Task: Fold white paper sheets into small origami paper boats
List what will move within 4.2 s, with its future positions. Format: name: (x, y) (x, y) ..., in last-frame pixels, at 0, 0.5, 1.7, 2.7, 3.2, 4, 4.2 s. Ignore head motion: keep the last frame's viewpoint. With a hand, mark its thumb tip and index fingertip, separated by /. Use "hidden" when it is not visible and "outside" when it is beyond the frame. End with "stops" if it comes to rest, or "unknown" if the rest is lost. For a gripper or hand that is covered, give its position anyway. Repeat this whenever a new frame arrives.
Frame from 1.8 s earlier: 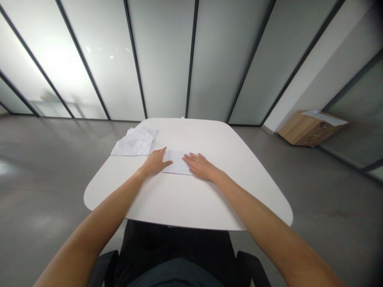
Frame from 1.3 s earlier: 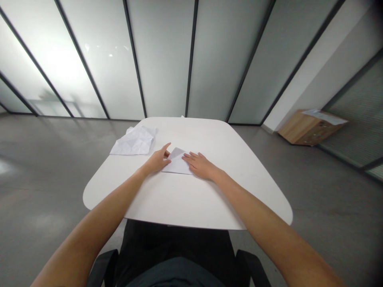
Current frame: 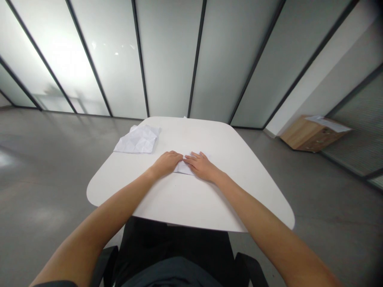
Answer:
left hand: (179, 161)/(183, 161) (178, 160)/(183, 161) (181, 164)/(182, 163) (182, 162)/(187, 159) (181, 162)/(186, 159) (181, 162)/(189, 157) (181, 162)/(189, 157)
right hand: (189, 165)/(183, 161) (189, 166)/(185, 160) (189, 168)/(182, 162) (195, 162)/(193, 156) (201, 158)/(205, 155) (200, 161)/(199, 153) (200, 161)/(195, 158)

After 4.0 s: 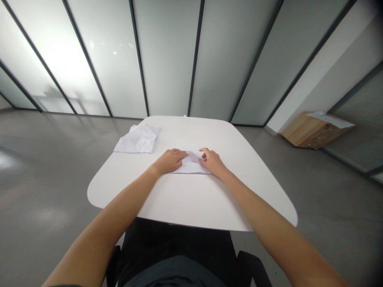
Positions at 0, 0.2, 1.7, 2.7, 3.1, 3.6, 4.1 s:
left hand: (181, 161)/(189, 155) (181, 161)/(189, 155) (188, 163)/(189, 155) stops
right hand: (201, 159)/(199, 151) (200, 160)/(195, 157) (195, 162)/(189, 157) (210, 166)/(202, 169) (203, 168)/(200, 167) (189, 172)/(188, 166) (186, 172)/(186, 164)

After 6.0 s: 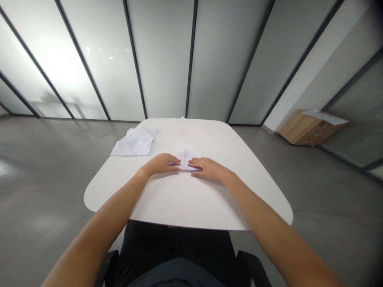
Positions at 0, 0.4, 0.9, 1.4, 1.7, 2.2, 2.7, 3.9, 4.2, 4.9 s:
left hand: (180, 171)/(181, 164) (179, 171)/(182, 164) (176, 167)/(182, 165) (175, 165)/(179, 165) (173, 164)/(175, 165) (178, 163)/(178, 158) (176, 162)/(178, 156) (181, 164)/(180, 162) (177, 163)/(177, 162) (173, 163)/(174, 159)
right hand: (192, 175)/(187, 165) (194, 171)/(186, 165) (196, 167)/(188, 165) (199, 165)/(197, 166) (201, 164)/(200, 164) (198, 162)/(198, 157) (199, 163)/(197, 156) (193, 164)/(194, 163) (200, 164)/(199, 162) (205, 164)/(201, 160)

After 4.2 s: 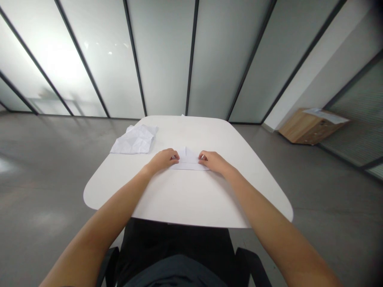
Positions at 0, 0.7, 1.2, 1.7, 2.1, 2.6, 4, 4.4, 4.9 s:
left hand: (177, 161)/(178, 160) (173, 161)/(174, 157) (177, 159)/(179, 154) (178, 161)/(182, 145) (177, 161)/(178, 156) (172, 154)/(179, 154) (177, 164)/(188, 160) (176, 163)/(182, 161) (172, 162)/(177, 161)
right hand: (200, 162)/(199, 160) (205, 162)/(201, 158) (198, 162)/(197, 156) (198, 162)/(197, 152) (201, 160)/(201, 160) (203, 156)/(194, 153) (198, 165)/(189, 162) (199, 164)/(191, 161) (207, 161)/(202, 162)

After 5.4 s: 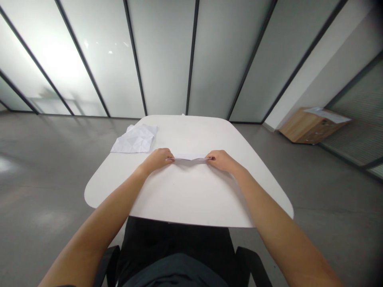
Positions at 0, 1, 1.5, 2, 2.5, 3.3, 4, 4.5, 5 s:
folded white paper sheet: (191, 158) (189, 153) (187, 153) (187, 155) (190, 156) (190, 156) (189, 154) (191, 147) (190, 151)
left hand: (173, 160)/(174, 161) (174, 157)/(176, 148) (181, 159)/(184, 160) (187, 161)/(185, 161) (183, 161)/(187, 161) (174, 160)/(176, 161) (184, 158)/(184, 152) (183, 156)/(188, 143) (185, 156)/(187, 144)
right hand: (208, 160)/(205, 161) (204, 158)/(204, 149) (196, 159)/(192, 160) (190, 159)/(191, 157) (200, 159)/(201, 156) (208, 159)/(208, 154) (196, 156)/(196, 154) (196, 148)/(205, 140) (190, 153)/(193, 144)

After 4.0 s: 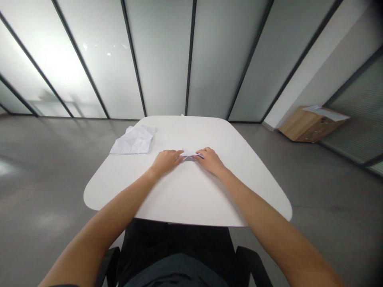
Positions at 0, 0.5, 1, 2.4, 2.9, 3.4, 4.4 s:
left hand: (183, 158)/(183, 153) (182, 156)/(187, 144) (184, 156)/(186, 144) (175, 148)/(181, 146) (181, 153)/(182, 148) (177, 157)/(181, 154) (185, 162)/(186, 161)
right hand: (195, 156)/(195, 154) (195, 148)/(204, 141) (189, 153)/(192, 144) (199, 149)/(192, 146) (198, 151)/(195, 146) (198, 156)/(194, 151) (192, 162)/(187, 160)

